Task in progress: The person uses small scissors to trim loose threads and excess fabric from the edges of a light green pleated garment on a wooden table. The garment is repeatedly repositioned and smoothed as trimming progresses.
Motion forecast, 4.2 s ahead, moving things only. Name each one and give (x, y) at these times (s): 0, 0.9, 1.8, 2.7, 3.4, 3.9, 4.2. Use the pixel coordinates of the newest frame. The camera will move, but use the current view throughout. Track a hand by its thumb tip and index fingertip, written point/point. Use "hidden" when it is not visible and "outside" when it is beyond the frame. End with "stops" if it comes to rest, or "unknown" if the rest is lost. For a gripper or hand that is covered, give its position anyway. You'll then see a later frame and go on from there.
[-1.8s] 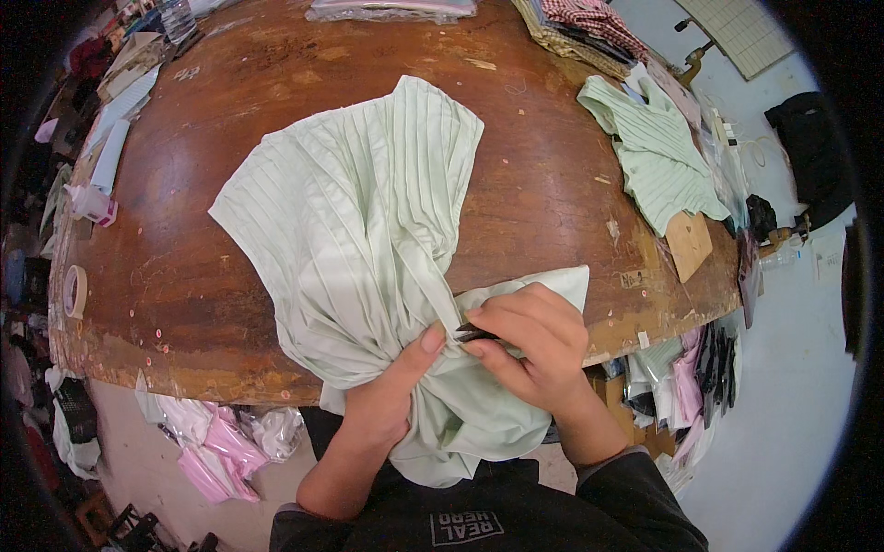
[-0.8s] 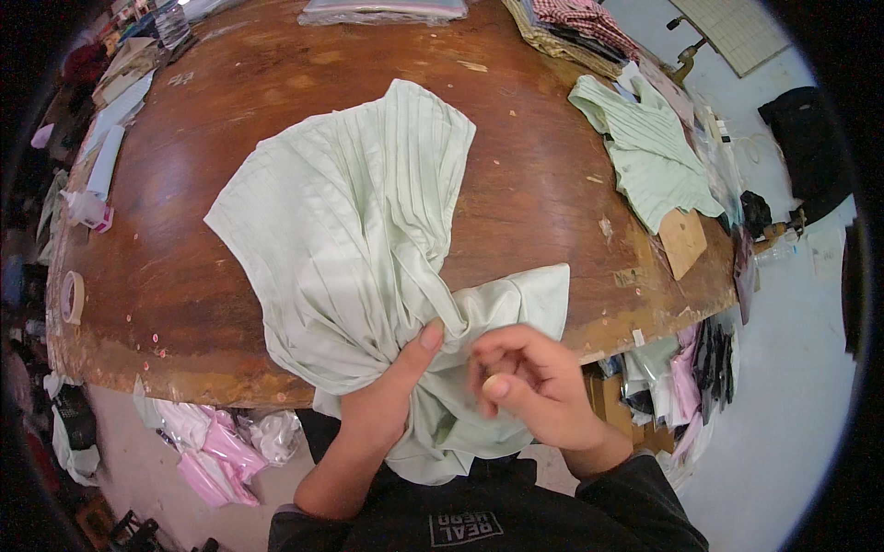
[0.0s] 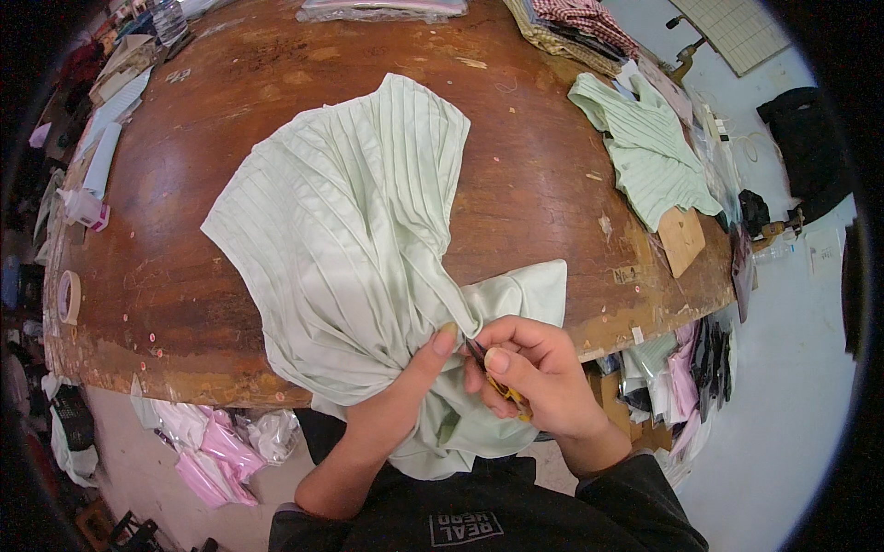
small yellow-handled thread scissors: (497, 379) (512, 362) (485, 390) (503, 366) (496, 371) (567, 317) (496, 388)
left hand: (446, 333)/(428, 304) (445, 330)/(424, 295) (441, 342)/(435, 313) (433, 353)/(423, 315) (434, 337)/(410, 293) (431, 335)/(409, 291) (415, 335)/(411, 304)
right hand: (487, 353)/(463, 350) (492, 375)/(491, 333) (465, 397)/(451, 345) (473, 383)/(466, 331) (487, 370)/(495, 319) (550, 326)/(548, 286) (466, 404)/(473, 361)

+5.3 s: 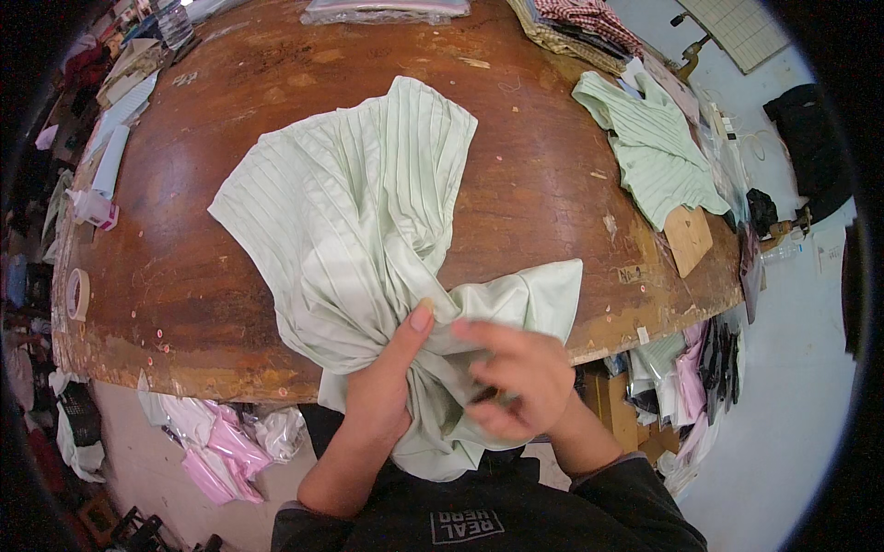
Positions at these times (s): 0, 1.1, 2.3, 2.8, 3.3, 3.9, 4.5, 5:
light green pleated garment: (378, 268) (348, 256) (350, 268) (351, 271) stops
small yellow-handled thread scissors: (497, 393) (501, 382) (508, 285) (449, 300) (446, 303) (479, 353) (480, 349) (486, 355)
left hand: (422, 310)/(406, 279) (360, 273)/(364, 245) (403, 291)/(377, 257) (407, 299)/(381, 263) (408, 300)/(385, 265) (421, 308)/(395, 276) (423, 309)/(404, 279) (425, 309)/(405, 278)
right hand: (458, 397)/(469, 365) (486, 397)/(478, 362) (467, 306)/(478, 257) (452, 320)/(448, 284) (456, 318)/(454, 286) (468, 335)/(443, 334) (465, 324)/(444, 327) (464, 323)/(448, 327)

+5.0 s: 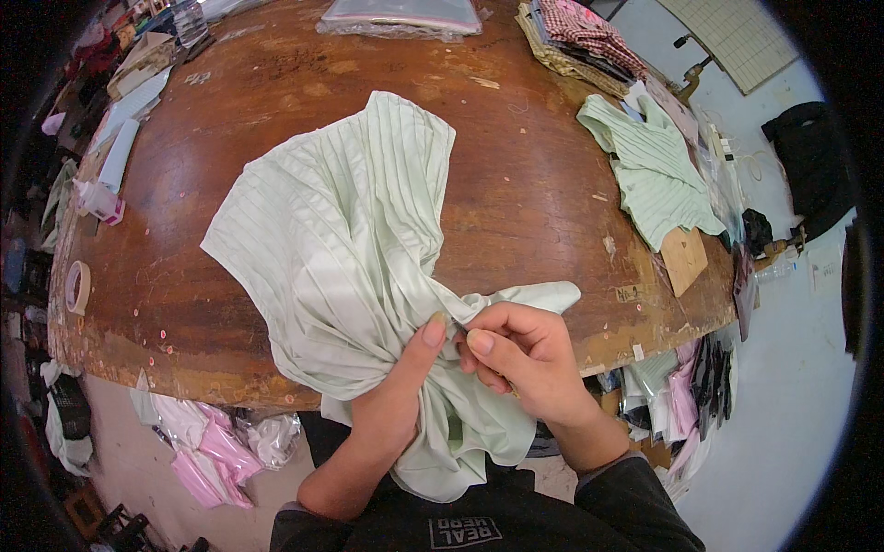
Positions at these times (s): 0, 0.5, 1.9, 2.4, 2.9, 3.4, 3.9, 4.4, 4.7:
small yellow-handled thread scissors: (493, 367) (496, 357) (507, 361) (504, 381) (496, 328) (477, 333) (506, 371) (499, 374) (499, 374)
right hand: (474, 336)/(457, 340) (478, 361)/(473, 334) (464, 361)/(461, 316) (457, 363)/(460, 350) (478, 347)/(484, 308) (474, 349)/(478, 317) (488, 373)/(475, 345) (491, 348)/(464, 356) (488, 349)/(464, 354)

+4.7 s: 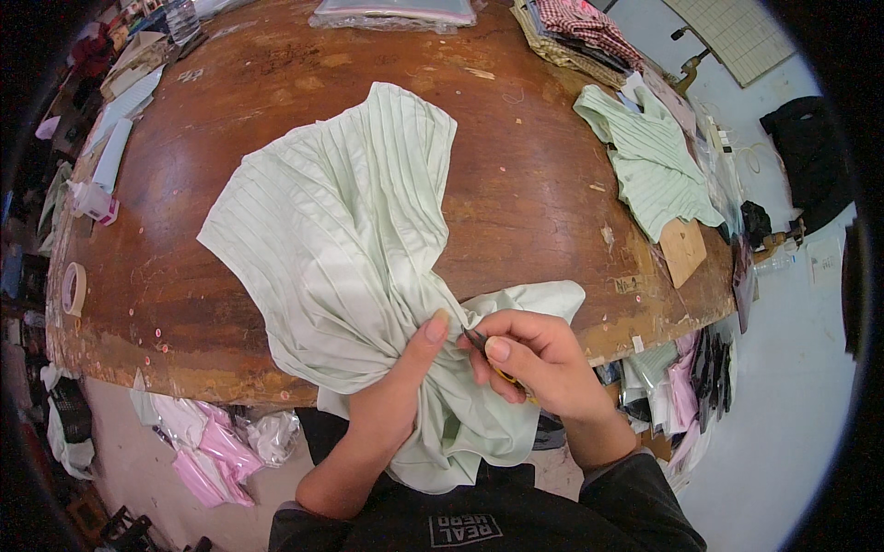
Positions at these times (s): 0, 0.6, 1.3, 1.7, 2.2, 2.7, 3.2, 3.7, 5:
light green pleated garment: (372, 279) (372, 279) (381, 266) (397, 254) (391, 260) (384, 265) stops
small yellow-handled thread scissors: (497, 367) (496, 363) (522, 321) (466, 377) (479, 395) (498, 286) (478, 294) (461, 301) (511, 331)
left hand: (438, 321)/(412, 289) (440, 318)/(414, 290) (409, 289)/(422, 263) (380, 277)/(407, 247) (434, 292)/(403, 255) (433, 290)/(411, 255) (437, 294)/(420, 261) stops
right hand: (485, 342)/(461, 347) (474, 339)/(462, 346) (491, 319)/(505, 286) (473, 382)/(462, 346) (475, 421)/(465, 370) (487, 312)/(490, 254) (479, 314)/(478, 275) (478, 316)/(471, 287) (465, 334)/(481, 277)

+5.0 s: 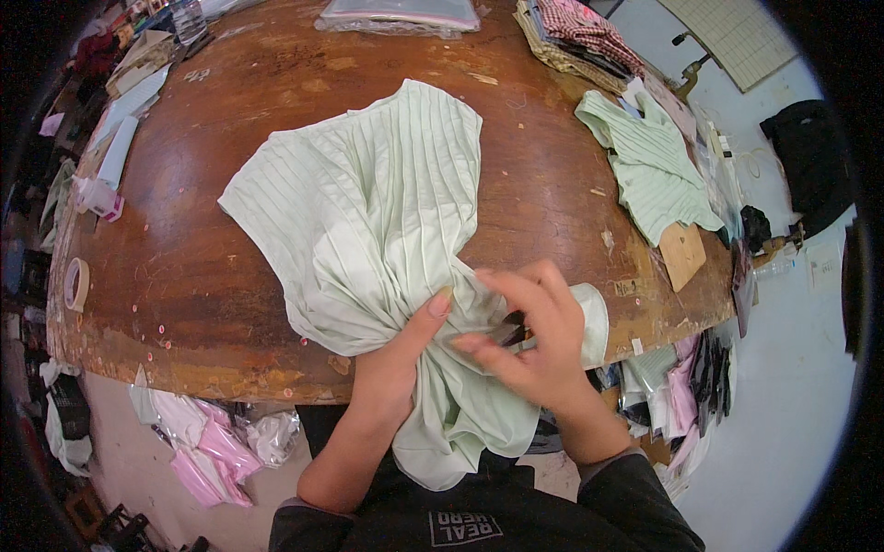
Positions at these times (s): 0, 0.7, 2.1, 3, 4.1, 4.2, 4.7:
small yellow-handled thread scissors: (512, 330) (505, 387) (512, 359) (514, 356) (537, 346) (537, 338) (494, 314)
left hand: (445, 298)/(420, 266) (459, 302)/(431, 265) (470, 305)/(456, 282) (478, 310)/(463, 285) (447, 306)/(417, 272) (448, 307)/(419, 271) (450, 306)/(429, 274)
right hand: (467, 333)/(483, 276) (502, 381)/(474, 363) (504, 339)/(487, 339) (505, 334)/(491, 340) (507, 379)/(525, 336) (510, 366)/(528, 324) (496, 331)/(505, 293)

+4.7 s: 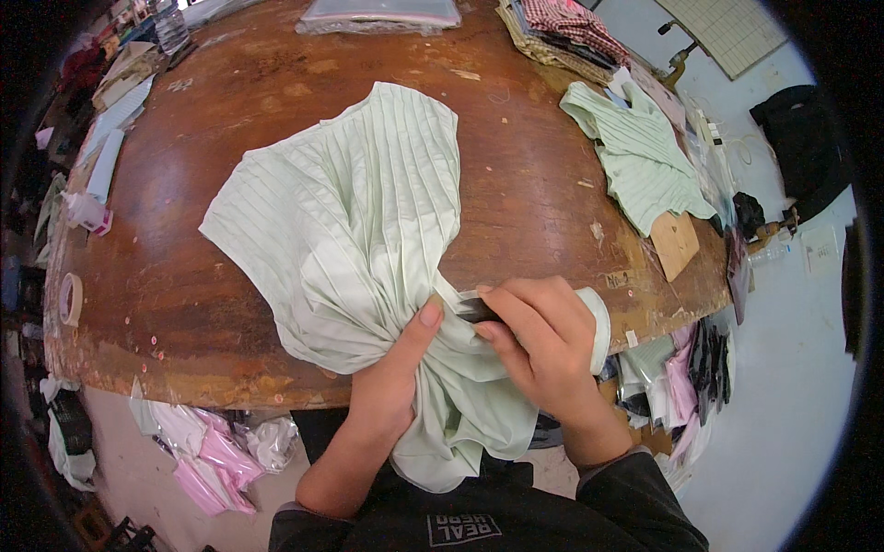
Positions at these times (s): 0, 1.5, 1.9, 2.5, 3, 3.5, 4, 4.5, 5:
small yellow-handled thread scissors: (479, 312) (502, 377) (496, 355) (497, 350) (522, 345) (452, 385) (501, 332) (523, 333) (506, 320)
left hand: (434, 306)/(413, 274) (448, 310)/(425, 278) (444, 309)/(433, 284) (447, 311)/(432, 282) (442, 308)/(428, 281) (429, 313)/(424, 289) (432, 311)/(415, 283) (429, 299)/(403, 265) (417, 300)/(403, 271)
right hand: (482, 329)/(489, 291) (494, 351)/(466, 347) (491, 333)/(463, 330) (488, 328)/(468, 331) (501, 358)/(496, 324) (442, 398)/(446, 361) (472, 344)/(464, 296) (476, 348)/(492, 301) (481, 335)/(491, 297)

